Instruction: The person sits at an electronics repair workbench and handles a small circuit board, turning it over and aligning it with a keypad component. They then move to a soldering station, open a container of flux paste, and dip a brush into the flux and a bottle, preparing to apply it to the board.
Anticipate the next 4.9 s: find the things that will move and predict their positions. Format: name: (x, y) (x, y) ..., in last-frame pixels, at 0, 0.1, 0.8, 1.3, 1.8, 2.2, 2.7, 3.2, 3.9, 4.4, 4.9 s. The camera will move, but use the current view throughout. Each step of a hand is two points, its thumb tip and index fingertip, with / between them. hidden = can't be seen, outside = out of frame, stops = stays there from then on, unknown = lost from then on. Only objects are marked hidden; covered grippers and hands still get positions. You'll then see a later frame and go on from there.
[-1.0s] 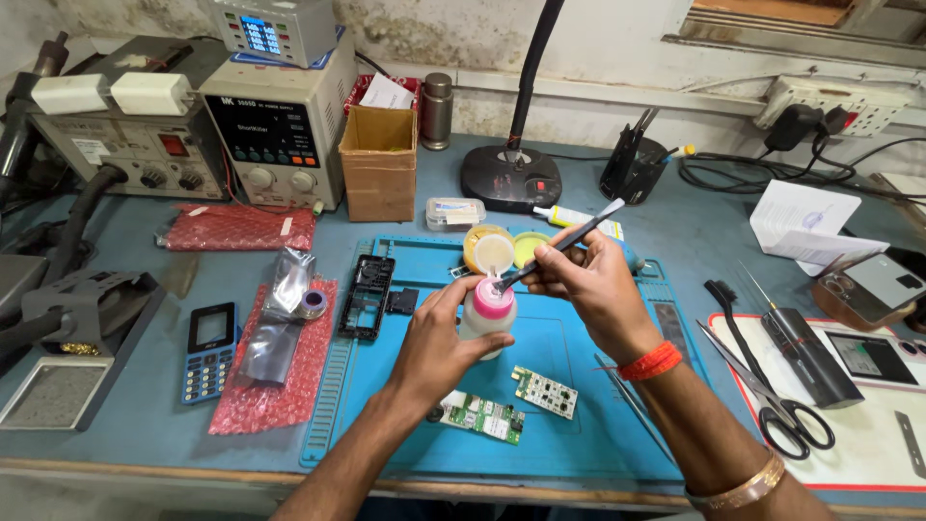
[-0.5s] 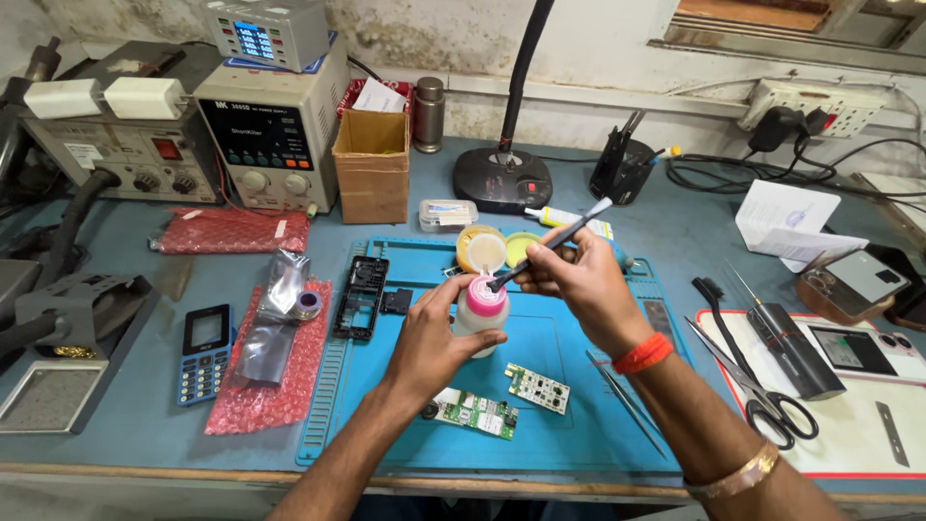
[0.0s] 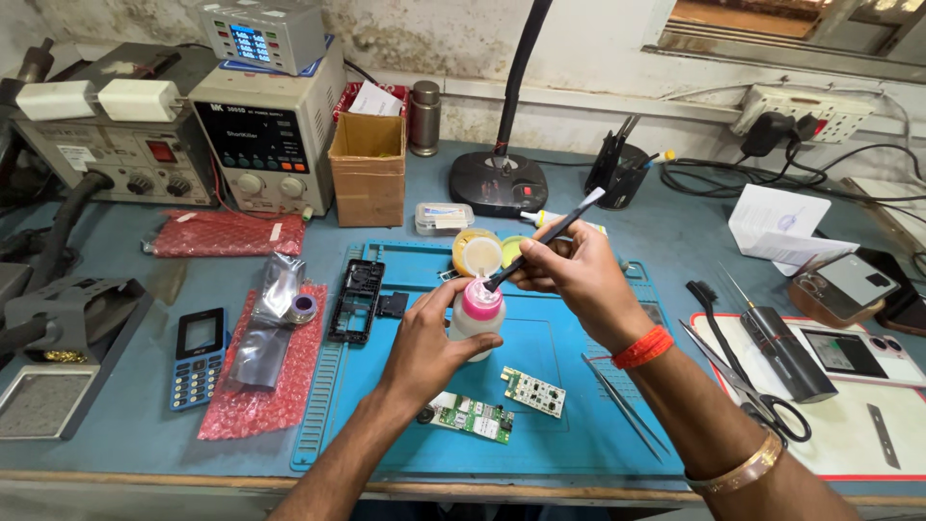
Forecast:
translucent plastic bottle with pink flip top: (477, 317) (478, 316) (474, 314) (357, 331) (129, 467) (55, 506) (16, 470) (28, 428) (22, 422) (18, 415) (21, 410)
black-handled cleaning brush: (546, 239) (544, 238) (543, 233) (433, 220) (218, 294) (145, 339) (154, 322) (166, 313) (155, 313) (149, 302) (147, 302)
left hand: (502, 344)/(476, 285) (502, 344)/(477, 284) (500, 344)/(471, 279) (394, 359)/(337, 293) (182, 466)/(98, 430) (118, 505)/(16, 479) (72, 470)/outside (65, 451)/(24, 420) (64, 441)/outside (54, 440)/outside (55, 437)/outside
right hand: (529, 242)/(532, 244) (528, 241)/(530, 242) (527, 236)/(529, 236) (423, 220)/(426, 220) (202, 291)/(214, 294) (123, 334)/(143, 338) (132, 322)/(151, 325) (142, 318)/(157, 317) (130, 314)/(148, 313) (118, 314)/(134, 311) (118, 313)/(128, 315)

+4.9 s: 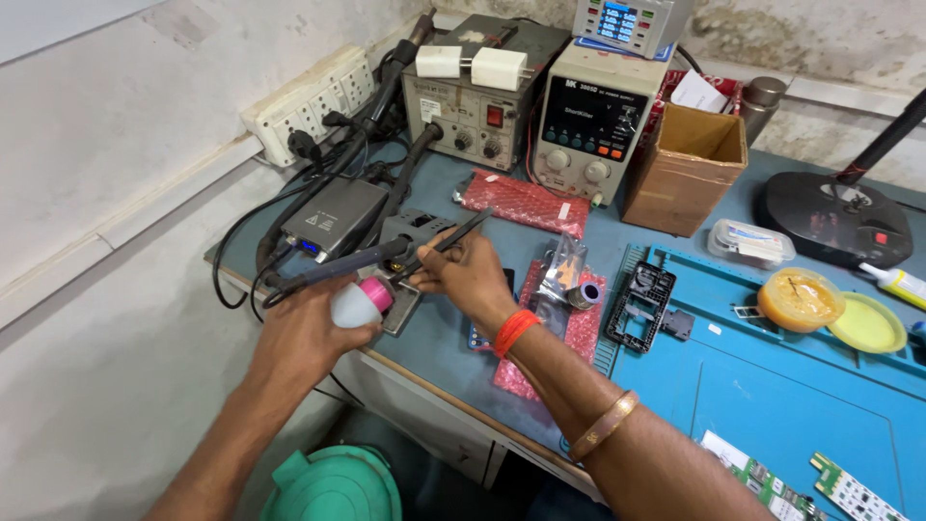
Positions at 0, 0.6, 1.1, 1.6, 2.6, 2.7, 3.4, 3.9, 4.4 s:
translucent plastic bottle with pink flip top: (359, 302) (373, 299) (375, 301) (372, 304) (374, 302) (374, 301) (376, 299) (366, 301) (342, 324)
left hand: (373, 331)/(352, 273) (378, 331)/(367, 295) (386, 331)/(368, 283) (385, 335)/(364, 282) (386, 333)/(367, 283) (384, 335)/(370, 294) (384, 333)/(370, 285) (381, 334)/(357, 287) (364, 347)/(332, 294)
right hand: (423, 248)/(427, 251) (436, 249)/(439, 254) (442, 249)/(444, 253) (442, 249)/(445, 253) (433, 246)/(439, 251) (433, 247)/(437, 251) (436, 244)/(440, 249) (420, 245)/(428, 244) (421, 254)/(429, 253)

